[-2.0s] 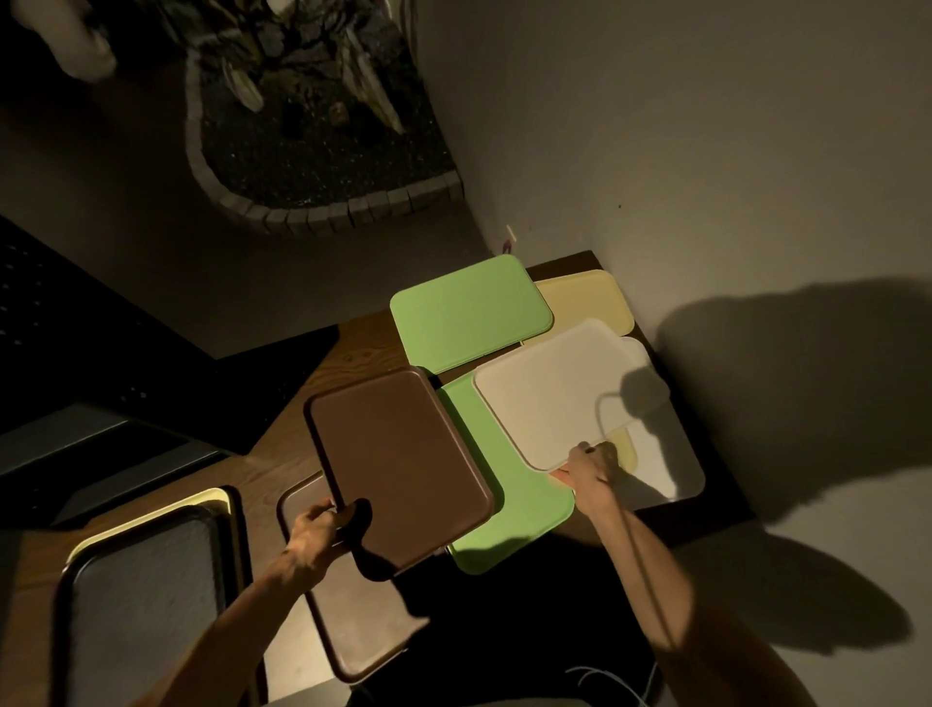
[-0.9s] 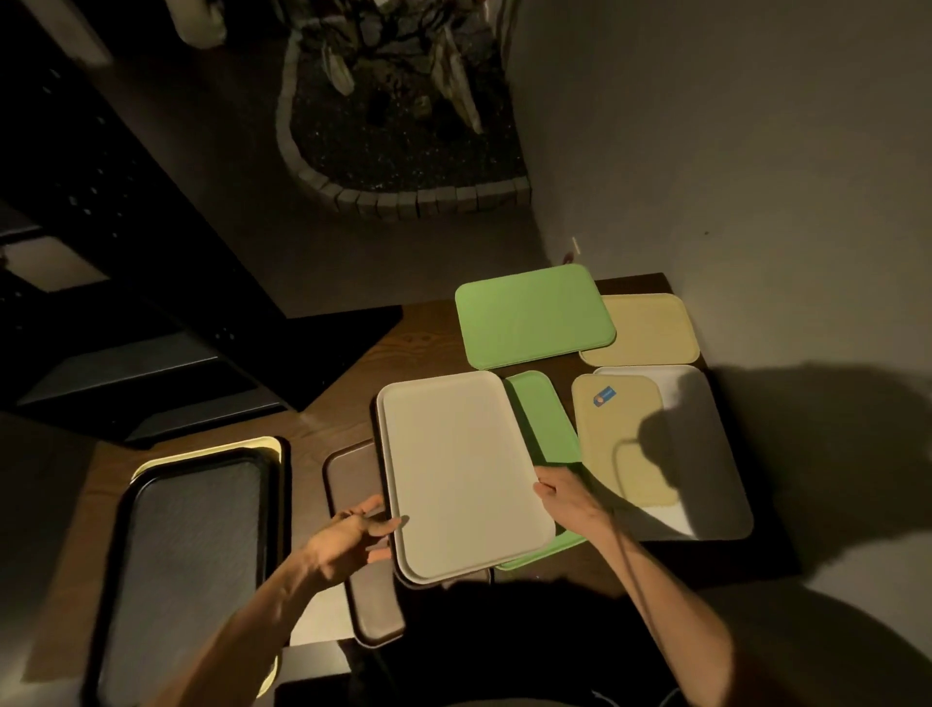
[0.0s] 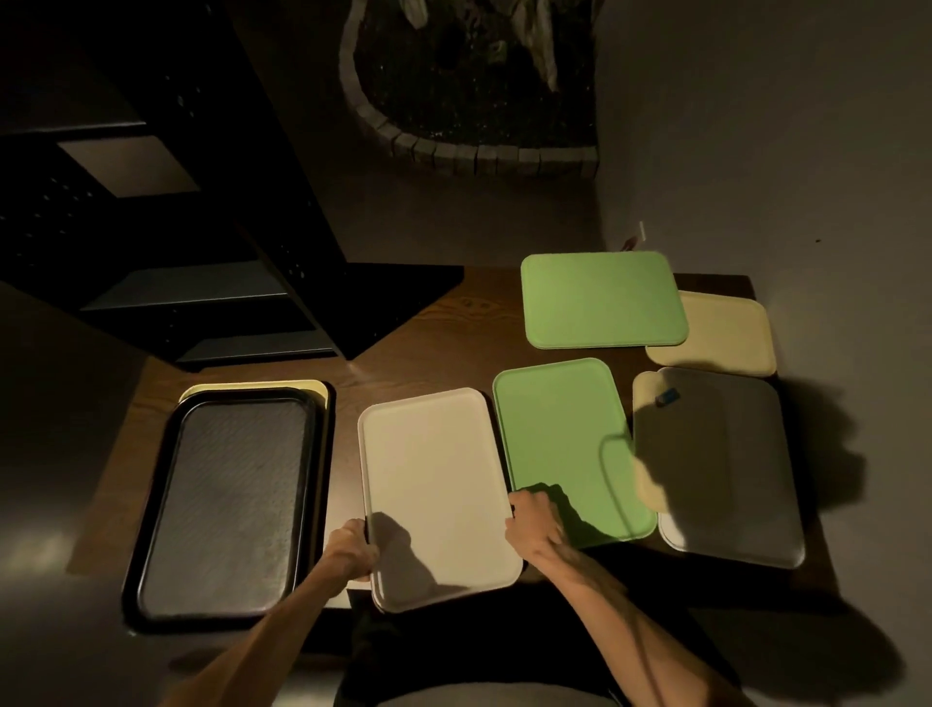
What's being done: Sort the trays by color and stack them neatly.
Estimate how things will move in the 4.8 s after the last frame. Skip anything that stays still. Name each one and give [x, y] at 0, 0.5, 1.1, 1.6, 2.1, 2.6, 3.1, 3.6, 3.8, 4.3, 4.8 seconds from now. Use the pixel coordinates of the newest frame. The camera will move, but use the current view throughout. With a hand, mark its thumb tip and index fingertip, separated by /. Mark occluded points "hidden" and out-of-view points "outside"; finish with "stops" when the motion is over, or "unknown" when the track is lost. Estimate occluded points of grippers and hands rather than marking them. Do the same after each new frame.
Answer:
cream tray: [437, 496] [439, 493] [430, 482] [421, 474] [421, 474] [421, 474] hidden hidden hidden hidden hidden
green tray: [572, 452] [572, 452] [568, 452] [551, 459] [553, 459] [515, 436] [418, 483] [416, 483] [417, 484] [412, 485] [404, 487]
left hand: [374, 553]/[367, 539] [377, 549]/[371, 537] [360, 528]/[351, 521] [428, 475]/[410, 459] [456, 502]/[451, 482] [444, 423]/[450, 433] [350, 484]/[351, 473] [337, 488]/[348, 480] [342, 488]/[345, 472] [341, 479]/[347, 475] [393, 421]/[377, 397]
right hand: [517, 524]/[511, 519] [515, 513]/[516, 506] [566, 490]/[591, 453] [559, 488]/[581, 469] [615, 463]/[619, 464] [593, 423]/[587, 440] [484, 483]/[489, 488] [482, 475]/[488, 481] [483, 470]/[487, 477] [484, 474]/[487, 476] [502, 415]/[510, 442]

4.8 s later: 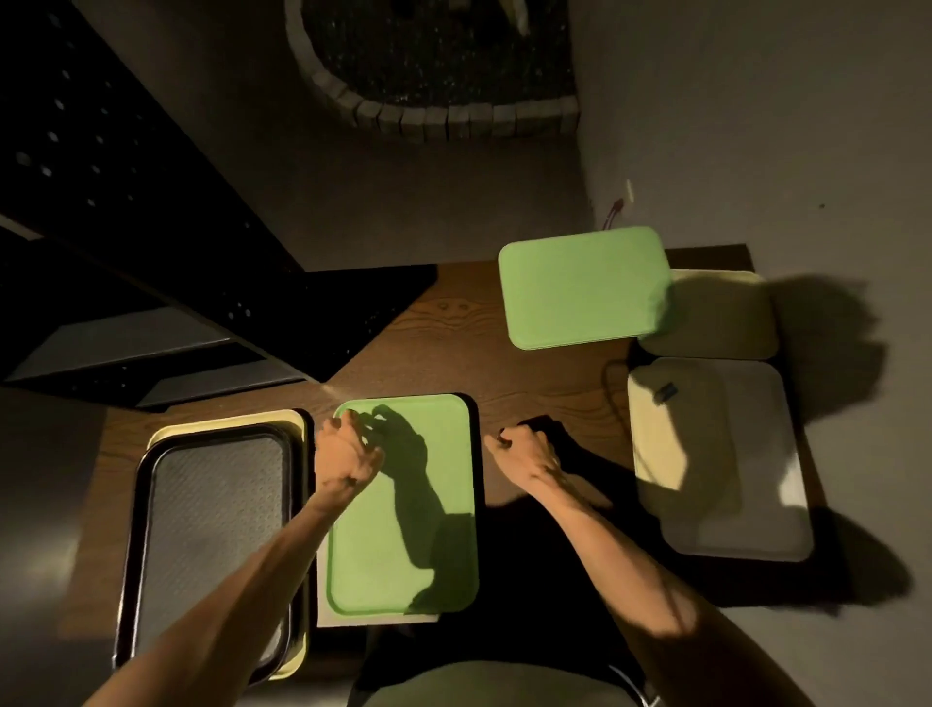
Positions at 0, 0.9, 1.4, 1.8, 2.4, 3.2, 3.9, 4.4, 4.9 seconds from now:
green tray: [585, 287] [590, 287] [597, 297] [597, 262] [464, 389] [410, 498] [413, 498] [371, 508] [257, 533]
left hand: [374, 452]/[354, 426] [528, 366]/[537, 339] [552, 353]/[547, 310] [543, 320]/[554, 289] [402, 384]/[406, 405] [326, 521]/[322, 520] [338, 498]/[339, 502] [281, 549]/[268, 518] [147, 565]/[123, 577]
right hand: [489, 436]/[500, 463] [600, 336]/[603, 347] [605, 316]/[602, 330] [595, 263]/[587, 275] [542, 393]/[539, 404] [465, 502]/[486, 513] [450, 489]/[484, 471] [388, 520]/[427, 503] [252, 543]/[315, 518]

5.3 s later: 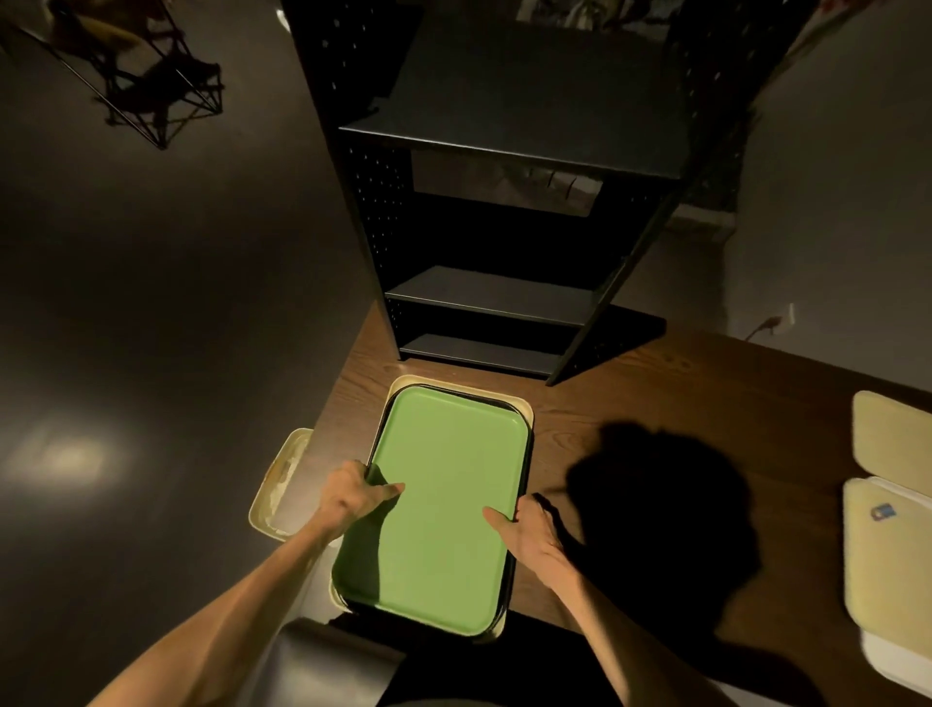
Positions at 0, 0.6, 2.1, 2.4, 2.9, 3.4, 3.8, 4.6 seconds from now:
green tray: [437, 506] [437, 501] [548, 464] stops
small yellow tray with sticker: [891, 568] [891, 568] [891, 568] [891, 568] [891, 568] [871, 551] [829, 520] [810, 501]
white tray: [903, 663] [903, 663] [903, 663] [903, 663] [912, 591] [889, 587] [835, 557] [777, 526]
left hand: [403, 488]/[380, 492] [403, 487]/[362, 483] [759, 516]/[755, 497] [822, 560]/[819, 546] [865, 598]/[859, 590] [853, 580]/[821, 550] [805, 556]/[790, 546] [797, 546]/[772, 535]
right hand: [483, 512]/[509, 524] [485, 508]/[509, 514] [844, 531]/[846, 525] [920, 589]/[922, 585] outside outside/[928, 626] [847, 622]/[860, 602] [816, 554]/[808, 563]

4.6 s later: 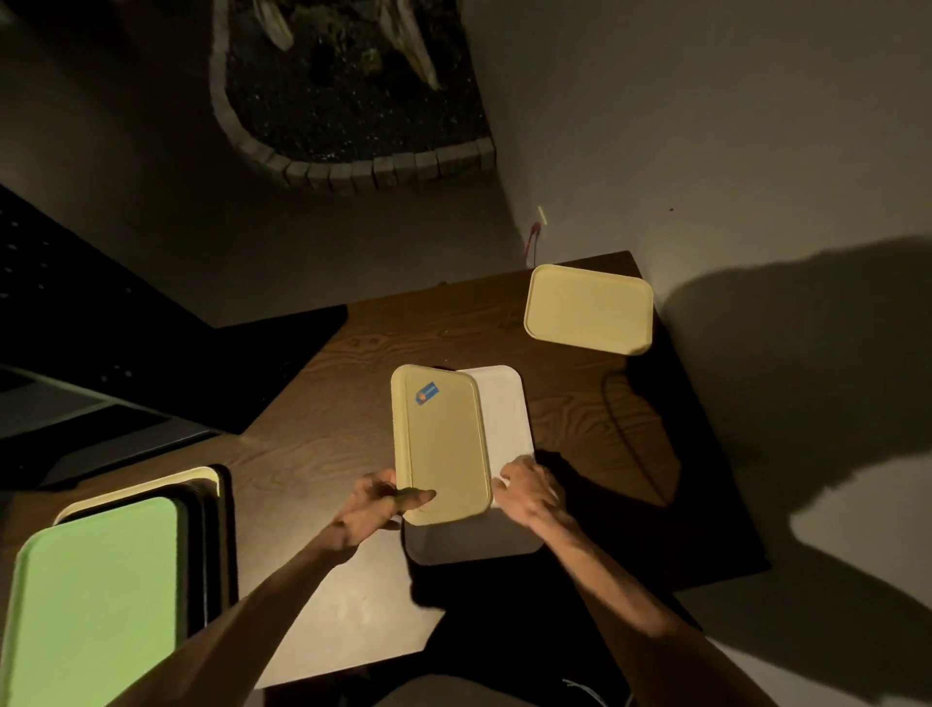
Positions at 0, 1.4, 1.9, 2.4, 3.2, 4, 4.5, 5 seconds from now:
small yellow tray with sticker: [441, 443] [467, 465] [473, 460] [473, 460] [473, 460] hidden hidden hidden
small yellow tray: [588, 309] [588, 309] [590, 310] [583, 341] [482, 416] [471, 467] [469, 472] [412, 498]
white tray: [498, 452] [470, 461] [470, 461] [470, 461] [470, 461] [467, 462] [465, 465] [401, 496]
left hand: [429, 498]/[423, 493] [421, 476]/[431, 454] [446, 417]/[455, 405] [468, 434]/[472, 428] [460, 425]/[460, 408] [416, 493]/[416, 502] [419, 500]/[410, 494] [355, 528]/[343, 531]
right hand: [493, 477]/[503, 484] [523, 447]/[526, 448] [555, 361]/[560, 345] [566, 369]/[559, 364] [485, 378]/[512, 353] [520, 475]/[523, 470] [507, 478]/[532, 457] [448, 509]/[476, 481]

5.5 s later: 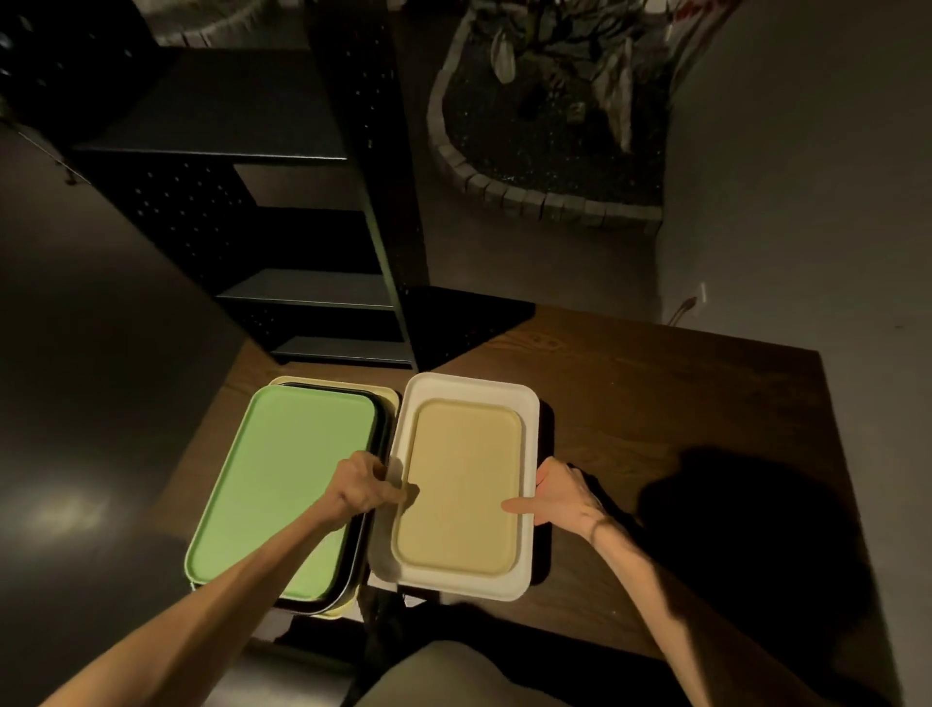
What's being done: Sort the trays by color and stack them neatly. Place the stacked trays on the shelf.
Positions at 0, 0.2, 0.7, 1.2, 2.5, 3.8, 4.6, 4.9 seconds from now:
small yellow tray: [460, 485] [414, 486] [315, 481] [302, 492] [290, 490] [247, 291] [263, 168] [266, 142]
white tray: [457, 483] [403, 483] [291, 479] [276, 487] [277, 480] [139, 311] [165, 160] [160, 129]
left hand: [413, 496]/[390, 493] [356, 493]/[333, 492] [235, 486]/[223, 483] [225, 501]/[206, 494] [229, 482]/[221, 494] outside/[47, 302] outside/[60, 184] outside/[71, 209]
right hand: [501, 514]/[522, 497] [447, 516]/[463, 500] [329, 515]/[351, 499] [306, 510]/[355, 491] [267, 463]/[340, 468] [105, 325]/[206, 313] [175, 140]/[232, 161] [167, 75]/[217, 118]

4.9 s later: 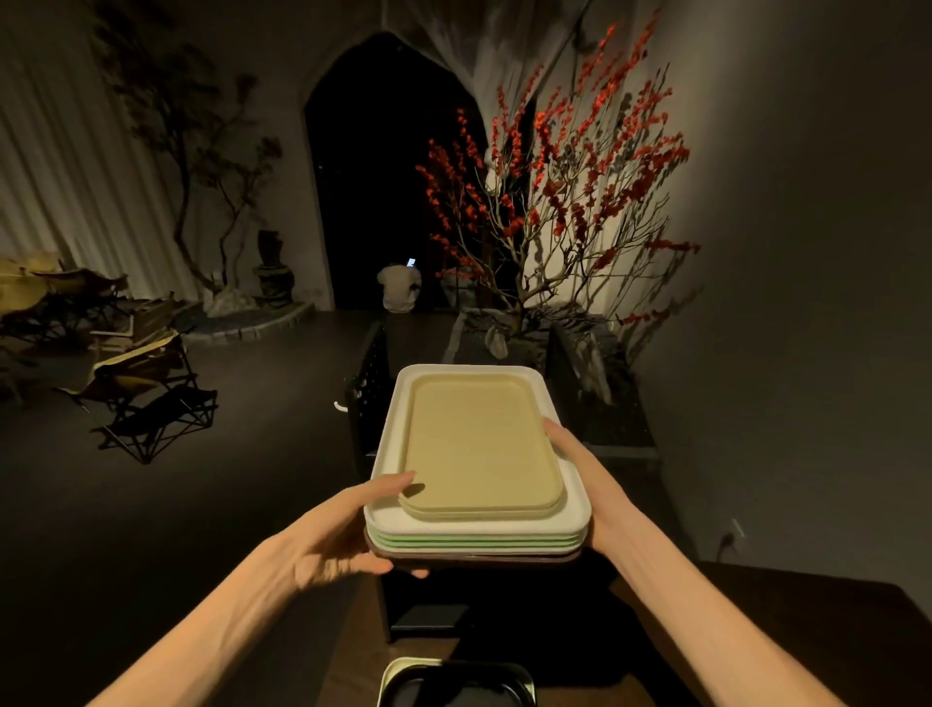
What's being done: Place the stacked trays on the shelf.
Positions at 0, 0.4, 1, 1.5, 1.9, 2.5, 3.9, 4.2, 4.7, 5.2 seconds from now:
small yellow tray: [479, 442] [479, 431] [471, 396] stops
white tray: [476, 449] [478, 438] [468, 402] [466, 398] [468, 418] stops
black tray: [457, 687] [457, 687] [457, 687] [457, 687] [457, 687] outside outside outside [459, 667] [475, 613]
left hand: [417, 503]/[439, 511] [420, 476]/[433, 490] [411, 451]/[418, 462] [406, 449]/[415, 473] [399, 573]/[404, 568] outside outside outside [401, 646]/[410, 659] [411, 608]/[419, 631]
right hand: [530, 428]/[516, 441] [526, 454]/[511, 470] [530, 447]/[513, 456] [532, 450]/[522, 459] [518, 566]/[518, 546] outside outside outside [528, 660]/[542, 665] [537, 620]/[549, 635]

